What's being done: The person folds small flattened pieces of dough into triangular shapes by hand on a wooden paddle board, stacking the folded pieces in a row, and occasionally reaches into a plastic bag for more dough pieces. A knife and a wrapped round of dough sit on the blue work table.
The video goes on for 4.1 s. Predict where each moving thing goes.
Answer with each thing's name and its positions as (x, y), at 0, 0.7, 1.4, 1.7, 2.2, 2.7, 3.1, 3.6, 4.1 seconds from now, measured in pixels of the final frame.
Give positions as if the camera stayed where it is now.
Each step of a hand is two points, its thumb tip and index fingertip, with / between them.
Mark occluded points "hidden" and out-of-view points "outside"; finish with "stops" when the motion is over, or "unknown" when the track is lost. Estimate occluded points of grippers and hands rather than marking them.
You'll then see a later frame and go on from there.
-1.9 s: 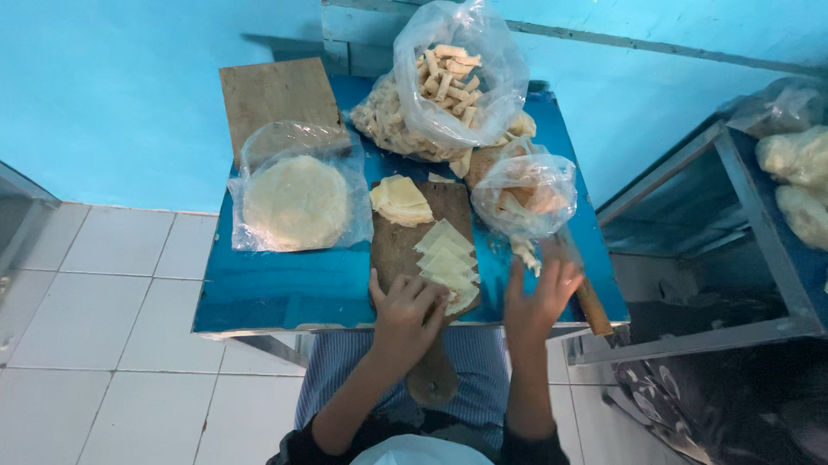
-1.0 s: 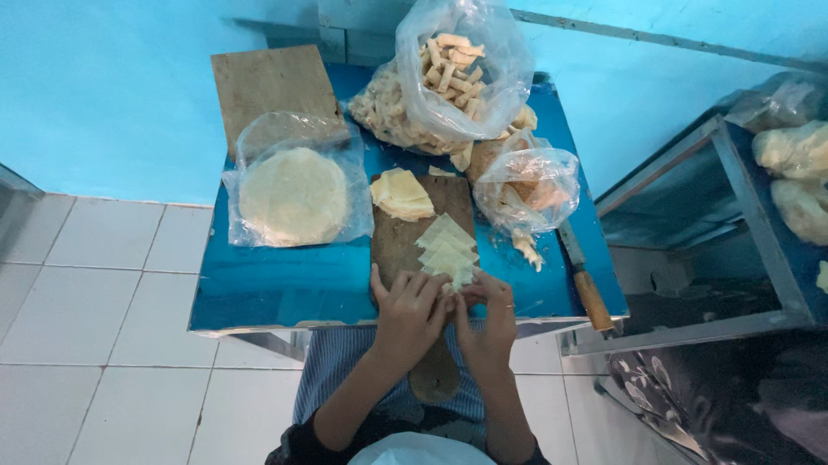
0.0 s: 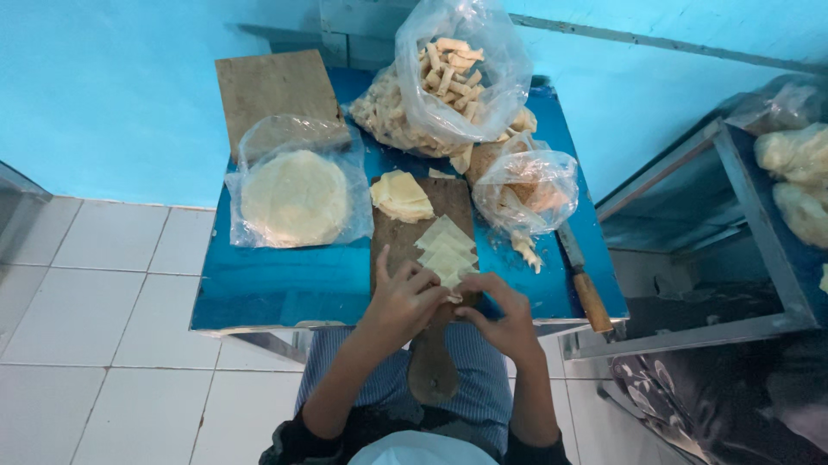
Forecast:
right hand: (459, 307)/(465, 281) (458, 308)/(466, 288) (454, 313)/(456, 278) (453, 315)/(458, 291) (456, 313)/(458, 272) (450, 315)/(452, 281) (455, 312)/(448, 278) (455, 307)/(448, 276) (451, 299)/(453, 272)

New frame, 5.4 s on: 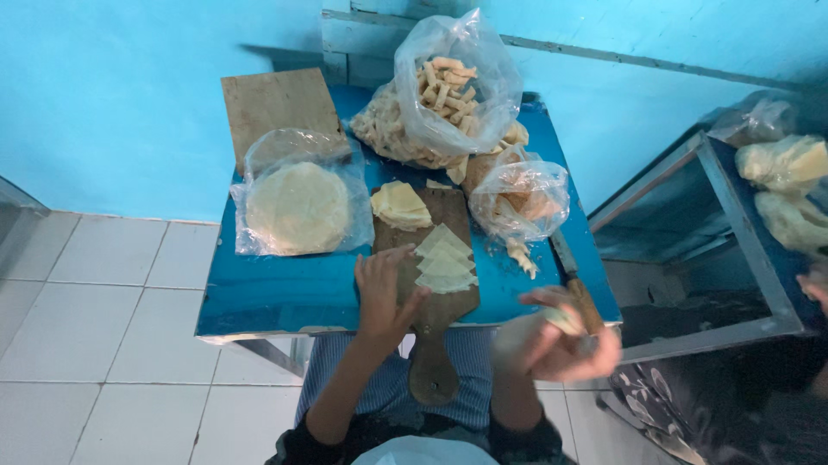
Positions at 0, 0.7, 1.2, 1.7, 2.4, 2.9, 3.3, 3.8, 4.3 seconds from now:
small plastic spoon: hidden (521, 222) (514, 214) (514, 208) (537, 209) (464, 272) (464, 268) (531, 229) (510, 216)
left hand: (428, 286)/(411, 246) (431, 287)/(417, 256) (430, 286)/(416, 256) (427, 284)/(415, 258) (421, 281)/(418, 272) (425, 273)/(421, 258) (433, 269)/(425, 258) (436, 277)/(435, 263) (441, 284)/(440, 278)
right hand: (552, 325)/(605, 324) (510, 232)/(520, 211) (520, 224)/(529, 202) (521, 208)/(523, 189) (578, 220)/(587, 207) (505, 271)/(506, 260) (507, 275)/(508, 268) (570, 247)/(578, 237) (472, 285)/(487, 259)

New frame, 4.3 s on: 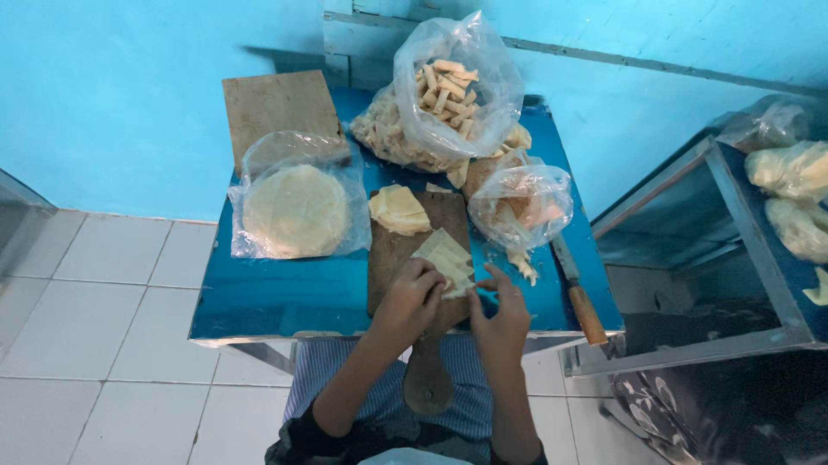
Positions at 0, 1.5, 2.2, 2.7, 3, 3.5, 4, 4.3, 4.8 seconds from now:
thin dough wrapper: (453, 283) (451, 279) (444, 291) (445, 293) (440, 294) (442, 288) (440, 285) (442, 281) (440, 277)
left hand: (441, 289)/(440, 282) (440, 294)/(441, 285) (435, 308)/(436, 301) (434, 301)/(434, 297) (432, 311)/(433, 299) (433, 300)/(435, 291) (435, 292)/(433, 288) stops
right hand: (472, 290)/(488, 264) (460, 285)/(469, 257) (454, 302)/(455, 284) (455, 299)/(456, 283) (451, 306)/(447, 284) (454, 295)/(440, 260) (454, 300)/(444, 273) (453, 292)/(447, 260) (455, 291)/(444, 260)

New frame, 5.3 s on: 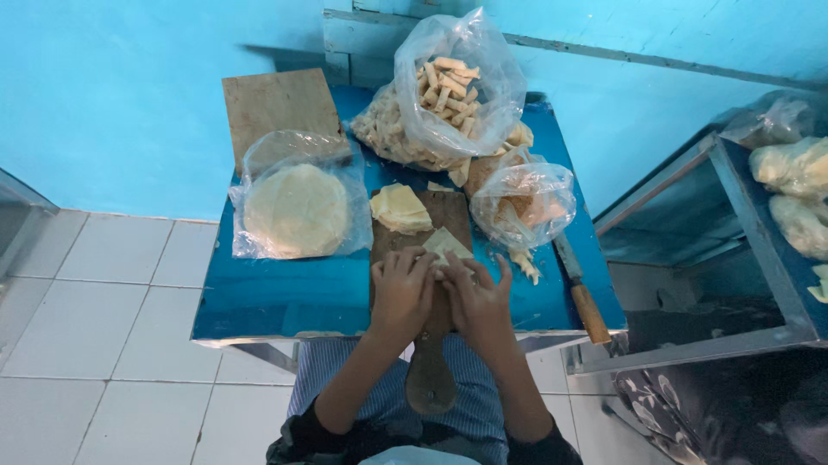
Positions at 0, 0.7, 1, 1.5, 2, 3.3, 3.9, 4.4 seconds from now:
thin dough wrapper: (440, 265) (455, 274) (458, 285) (479, 267) hidden hidden hidden hidden
small plastic spoon: (512, 218) (512, 218) (512, 218) (512, 218) hidden (530, 208) (528, 209) (475, 261)
left hand: (431, 273)/(432, 256) (451, 278)/(443, 249) (449, 293)/(457, 278) (441, 291)/(439, 252) (419, 270)/(418, 245) (432, 269)/(423, 246) (431, 275)/(422, 248) (420, 281)/(416, 259)
right hand: (450, 284)/(448, 252) (464, 277)/(471, 239) (460, 282)/(469, 236) (493, 279)/(533, 272) (532, 193)/(551, 168) (561, 211)/(571, 199) (565, 211)/(580, 198) (506, 263)/(518, 249)

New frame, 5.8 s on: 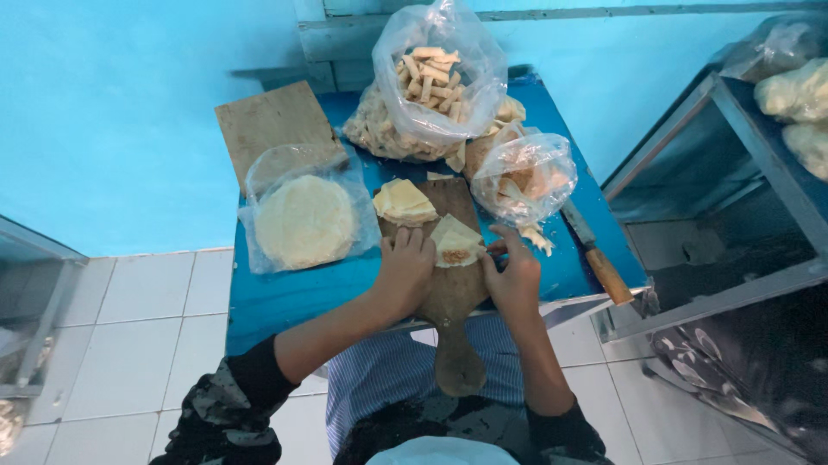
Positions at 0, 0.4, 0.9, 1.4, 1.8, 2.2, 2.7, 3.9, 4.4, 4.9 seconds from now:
left hand: (426, 266)/(426, 254) (437, 263)/(431, 251) (450, 257)/(448, 252) (450, 260)/(449, 245) (449, 264)/(449, 254) (451, 269)/(448, 256) (446, 268)/(445, 259) stops
right hand: (480, 253)/(492, 227) (479, 251)/(496, 224) (476, 251)/(493, 225) (464, 263)/(465, 242) (473, 267)/(470, 237) (466, 252)/(469, 224) (464, 264)/(461, 247) (468, 264)/(461, 230) (470, 259)/(455, 224) (465, 258)/(462, 235)

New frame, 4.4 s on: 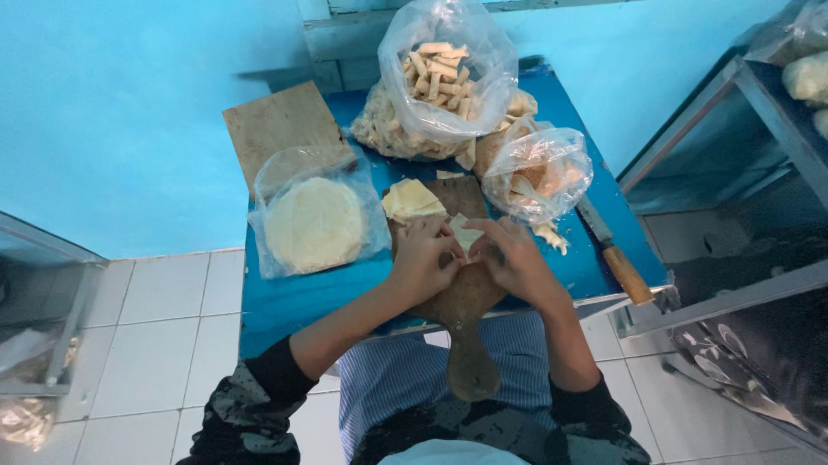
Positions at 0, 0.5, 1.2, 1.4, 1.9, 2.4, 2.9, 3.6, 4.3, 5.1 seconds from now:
thin dough wrapper: (466, 252) (464, 250) (463, 240) (462, 237) (463, 232) (465, 233) hidden hidden hidden hidden
small plastic spoon: (527, 189) (527, 189) (527, 189) (527, 189) (527, 189) (527, 189) (529, 189) (531, 189) (539, 183) (497, 222)
left hand: (459, 266)/(457, 260) (457, 265)/(454, 257) (456, 253)/(456, 243) (450, 252)/(453, 243) (453, 244)/(453, 213) (462, 242)/(453, 203) (459, 239)/(452, 213) (460, 243)/(452, 218) (447, 242)/(441, 223) (445, 244)/(441, 230)
right hand: (482, 258)/(466, 223) (477, 257)/(474, 233) (473, 253)/(466, 223) (478, 252)/(470, 220) (473, 233)/(478, 196) (472, 242)/(484, 197) (508, 116)/(538, 64) (540, 200)/(547, 173) (569, 180)/(583, 161) (538, 218)/(550, 199)

